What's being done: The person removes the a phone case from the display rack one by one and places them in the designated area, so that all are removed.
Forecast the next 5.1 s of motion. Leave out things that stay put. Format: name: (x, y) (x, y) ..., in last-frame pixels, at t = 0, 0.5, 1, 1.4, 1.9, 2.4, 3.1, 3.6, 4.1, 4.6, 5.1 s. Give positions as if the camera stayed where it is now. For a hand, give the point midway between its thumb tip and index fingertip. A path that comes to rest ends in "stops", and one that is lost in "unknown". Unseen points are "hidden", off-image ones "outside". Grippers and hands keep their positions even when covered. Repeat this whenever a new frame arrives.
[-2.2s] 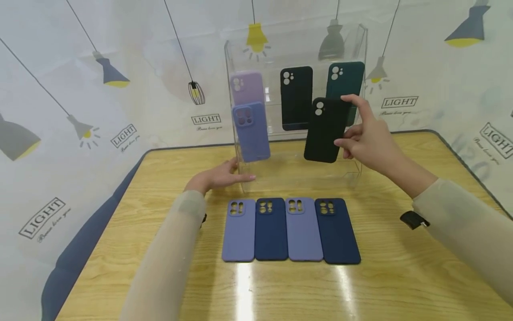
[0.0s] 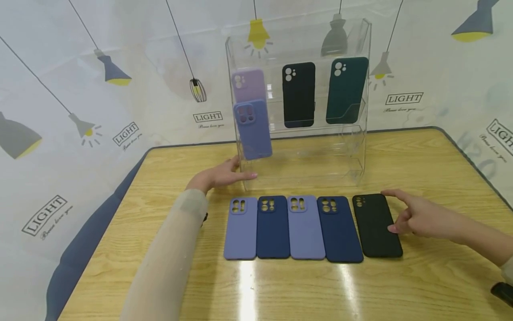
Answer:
right hand: (381, 206) (379, 208) (378, 210) (376, 212) (365, 189) (334, 150) (283, 109) (264, 104) (265, 112) (261, 117) (261, 124)

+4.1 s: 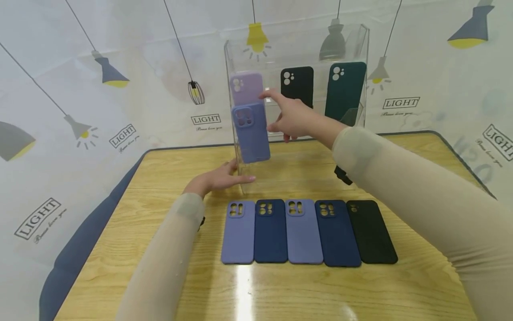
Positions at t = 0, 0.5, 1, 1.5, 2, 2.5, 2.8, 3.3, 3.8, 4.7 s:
periwinkle blue phone case: (252, 133) (252, 133) (251, 135) (252, 134) (252, 134) (251, 132) (263, 114) (301, 141) (343, 174) (406, 208)
right hand: (263, 114) (259, 120) (259, 127) (261, 126) (261, 126) (261, 124) (274, 106) (312, 131) (353, 158) (403, 187)

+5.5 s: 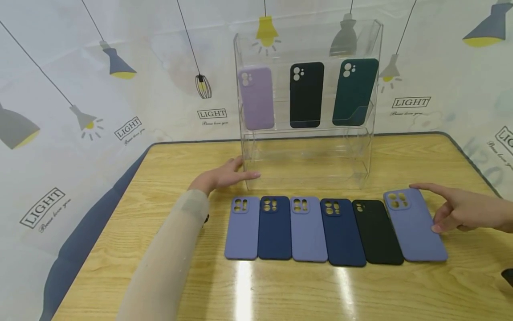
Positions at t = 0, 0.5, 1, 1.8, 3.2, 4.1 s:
right hand: (409, 202) (408, 202) (413, 206) (411, 175) (369, 67) (353, 78)

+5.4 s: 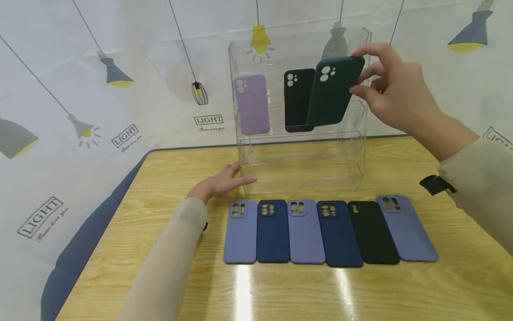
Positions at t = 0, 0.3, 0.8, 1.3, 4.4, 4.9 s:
dark green phone case: (333, 91) (350, 132) (392, 190) (420, 205) hidden (451, 239)
right hand: (353, 75) (366, 117) (400, 168) (423, 181) unknown

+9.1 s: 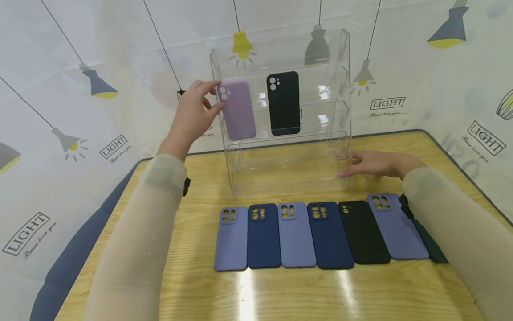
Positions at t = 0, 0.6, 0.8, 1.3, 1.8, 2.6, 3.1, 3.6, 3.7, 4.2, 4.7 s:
lilac pink phone case: (238, 110) (241, 111) (242, 112) (241, 107) (225, 90) (195, 127) (196, 160) (191, 197) (190, 204) (186, 216) (188, 226)
left hand: (226, 96) (232, 99) (233, 100) (230, 97) (210, 82) (183, 114) (186, 144) (187, 178) (186, 183) (183, 196) (185, 205)

